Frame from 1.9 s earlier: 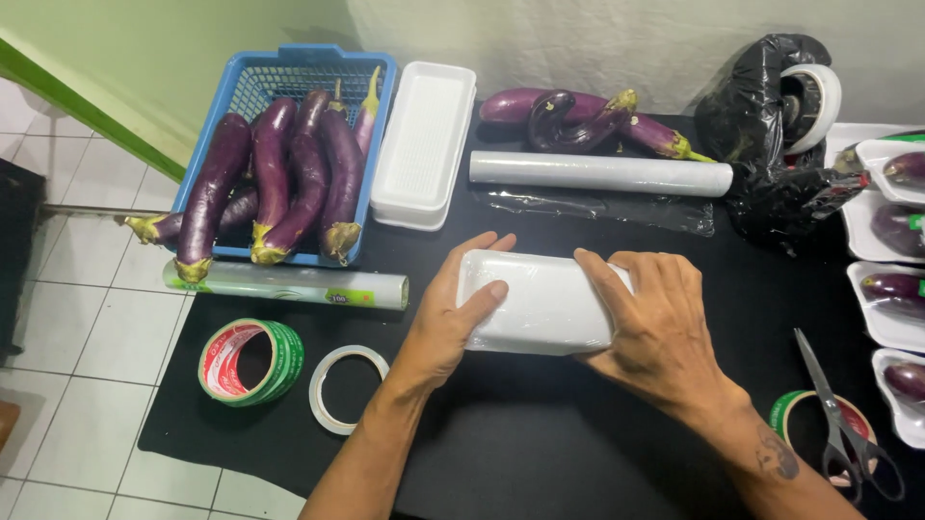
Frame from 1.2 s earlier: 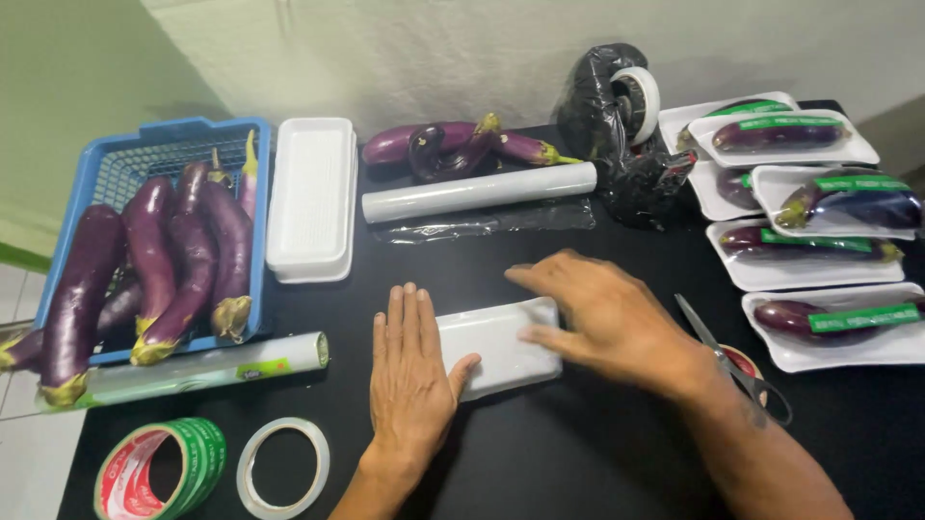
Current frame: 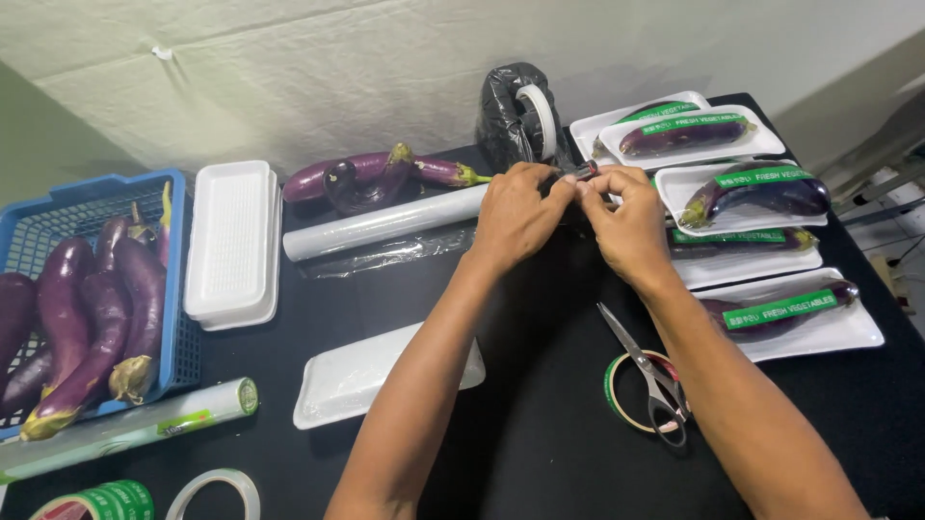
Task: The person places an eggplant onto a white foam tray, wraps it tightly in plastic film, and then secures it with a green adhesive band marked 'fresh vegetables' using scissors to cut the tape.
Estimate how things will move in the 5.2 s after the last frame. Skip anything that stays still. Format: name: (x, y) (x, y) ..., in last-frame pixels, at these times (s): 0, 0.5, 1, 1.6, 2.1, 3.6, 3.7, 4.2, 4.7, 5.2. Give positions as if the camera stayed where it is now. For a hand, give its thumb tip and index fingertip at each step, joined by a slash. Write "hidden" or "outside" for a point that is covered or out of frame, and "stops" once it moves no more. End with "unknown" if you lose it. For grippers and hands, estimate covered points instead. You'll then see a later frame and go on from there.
film-wrapped white foam tray with eggplant: (384, 371) (384, 371) (391, 381) (388, 402) (411, 397) (426, 379) (426, 379) (426, 379) (433, 374) (423, 388)
left hand: (574, 178)/(556, 177) (541, 187)/(520, 158) (354, 451)/(298, 333) (374, 476)/(318, 357) (375, 461)/(321, 353) (568, 178)/(556, 185) (577, 178)/(553, 177) (577, 179)/(552, 177) (386, 432)/(355, 310) (374, 466)/(343, 358)
right hand: (583, 187)/(584, 192) (580, 238)/(590, 242) (451, 419)/(423, 337) (382, 420)/(390, 418) (356, 394)/(390, 355) (577, 190)/(586, 199) (580, 190)/(585, 200) (584, 193)/(587, 201) (493, 339)/(501, 346) (352, 430)/(371, 432)

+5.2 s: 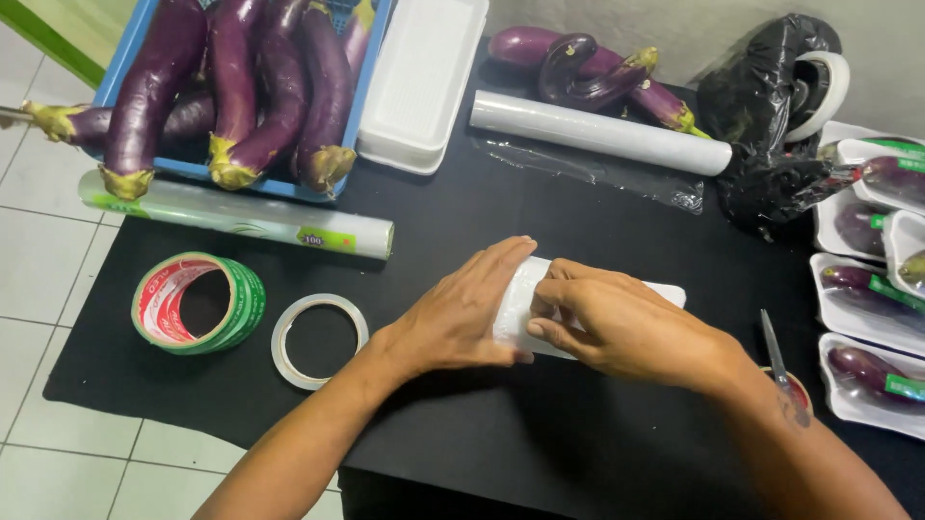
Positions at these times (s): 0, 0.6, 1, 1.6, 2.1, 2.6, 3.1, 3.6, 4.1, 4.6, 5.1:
film-wrapped white foam tray with eggplant: (581, 311) (580, 312) (583, 327) (564, 329) (564, 329) (564, 329) (564, 329) (572, 315) (574, 316) (574, 331) (574, 331)
left hand: (522, 361)/(537, 248) (523, 355)/(533, 256) (524, 291)/(529, 226) (659, 236)/(661, 195) (794, 194)/(793, 166) (837, 171)/(796, 162) (684, 195)/(646, 164) (573, 394)/(571, 289) (575, 386)/(570, 287) (767, 230)/(772, 164) (774, 202)/(780, 164)
right hand: (538, 321)/(547, 331) (550, 308)/(589, 255) (626, 302)/(622, 329) (880, 177)/(881, 165) (867, 134)/(850, 157) (826, 194)/(818, 198) (776, 270)/(766, 283) (588, 295)/(612, 323) (612, 324)/(666, 364) (870, 136)/(840, 150) (836, 167)/(828, 185)

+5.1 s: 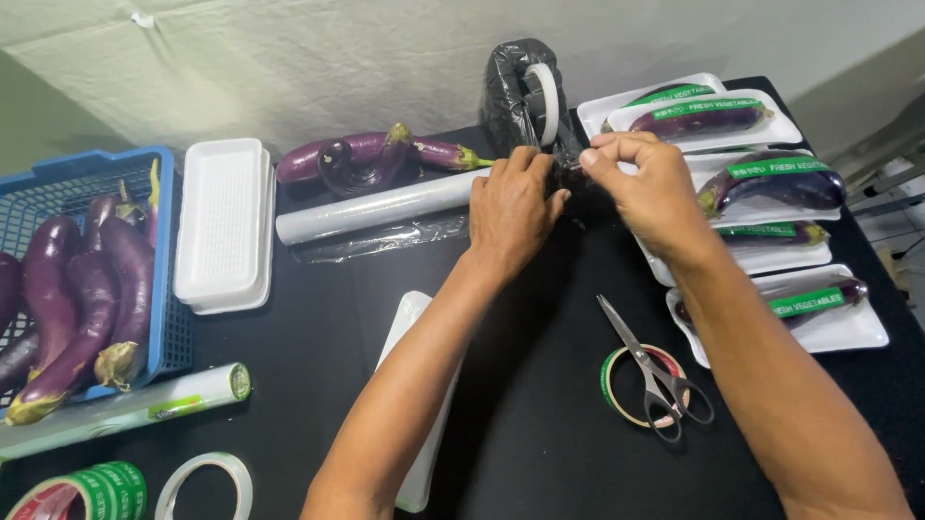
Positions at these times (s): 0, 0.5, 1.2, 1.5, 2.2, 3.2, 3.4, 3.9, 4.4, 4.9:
left hand: (563, 199)/(550, 166) (581, 161)/(549, 165) (392, 413)/(338, 345) (437, 488)/(343, 420) (428, 485)/(348, 421) (565, 197)/(549, 169) (566, 193)/(549, 170) (580, 159)/(548, 163) (374, 348)/(391, 304) (421, 385)/(395, 299)
right hand: (581, 156)/(589, 170) (590, 180)/(588, 188) (494, 372)/(505, 382) (391, 432)/(407, 444) (439, 416)/(492, 421) (582, 132)/(580, 139) (582, 170)/(590, 179) (589, 186)/(592, 192) (415, 471)/(429, 475) (381, 463)/(420, 459)

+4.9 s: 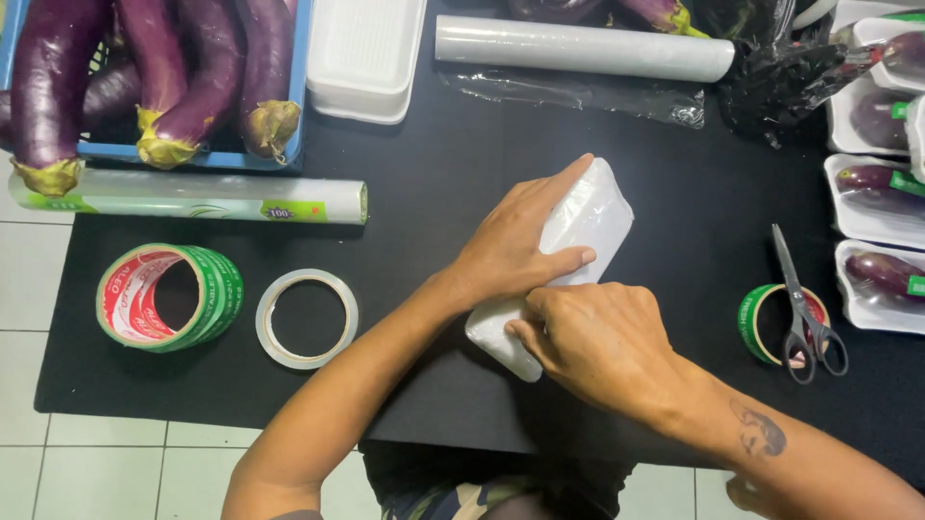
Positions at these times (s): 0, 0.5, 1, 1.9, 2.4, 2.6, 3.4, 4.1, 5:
film-wrapped white foam tray with eggplant: (554, 269) (551, 269) (575, 268) (575, 268) (575, 268) (575, 268) (556, 266) (561, 268) (569, 274)
left hand: (587, 259)/(587, 157) (587, 240)/(586, 159) (592, 313)/(613, 277) (633, 333)/(625, 331) (581, 288)/(588, 289) (577, 292)/(584, 288) (502, 341)/(490, 273) (539, 374)/(521, 316) (784, 97)/(790, 48)
right hand: (518, 325)/(555, 333) (623, 303)/(597, 310) (645, 302)/(606, 283) (588, 330)/(570, 264) (586, 327)/(590, 273) (590, 307)/(590, 287) (550, 343)/(554, 350) (594, 322)/(640, 347) (857, 22)/(840, 42)

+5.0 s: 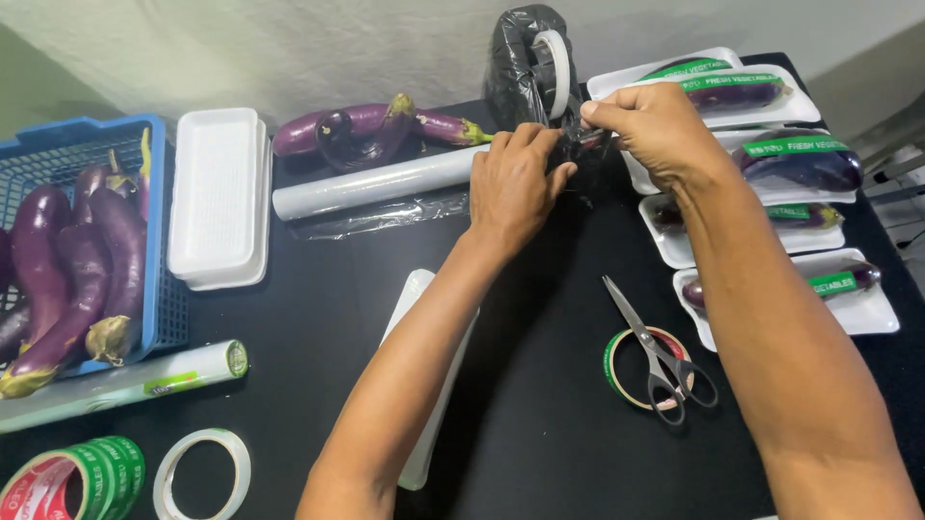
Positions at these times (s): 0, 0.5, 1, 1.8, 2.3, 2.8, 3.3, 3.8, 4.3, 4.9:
film-wrapped white foam tray with eggplant: (419, 377) (419, 377) (419, 377) (409, 371) (410, 368) (403, 369) stops
left hand: (571, 171)/(557, 133) (591, 128)/(557, 137) (545, 171)/(518, 144) (404, 482)/(318, 396) (392, 481)/(318, 393) (373, 470)/(319, 380) (411, 370)/(396, 300) (573, 172)/(563, 134) (572, 174)/(562, 140) (590, 135)/(561, 140)
right hand: (583, 109)/(583, 124) (593, 149)/(601, 159) (594, 176)/(603, 195) (431, 376)/(438, 360) (387, 434)/(387, 425) (435, 325)/(433, 279) (630, 117)/(626, 112) (590, 96)/(597, 114) (603, 152)/(602, 163) (598, 160)/(600, 173)

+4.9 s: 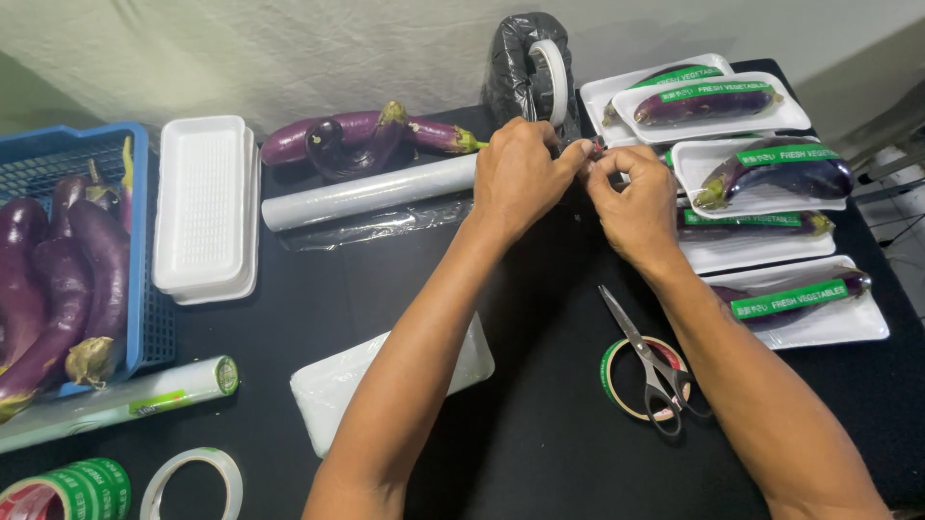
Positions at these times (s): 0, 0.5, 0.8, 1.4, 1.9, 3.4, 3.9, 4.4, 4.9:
film-wrapped white foam tray with eggplant: (392, 377) (392, 377) (392, 377) (392, 377) (394, 375) (400, 358) (411, 381) (410, 380) (438, 411)
left hand: (581, 143)/(552, 148) (585, 144)/(552, 147) (584, 144)/(552, 143) (535, 157)/(534, 160) (354, 481)/(286, 373) (298, 413)/(273, 417) (396, 447)/(332, 357) (408, 440)/(343, 372) (399, 486)/(388, 356)
right hand: (589, 167)/(592, 180) (591, 163)/(597, 177) (589, 166)/(594, 179) (549, 281)/(568, 294) (368, 468)/(391, 459) (475, 346)/(468, 319) (456, 392)/(450, 307) (445, 369)/(462, 295) (449, 493)/(449, 372)

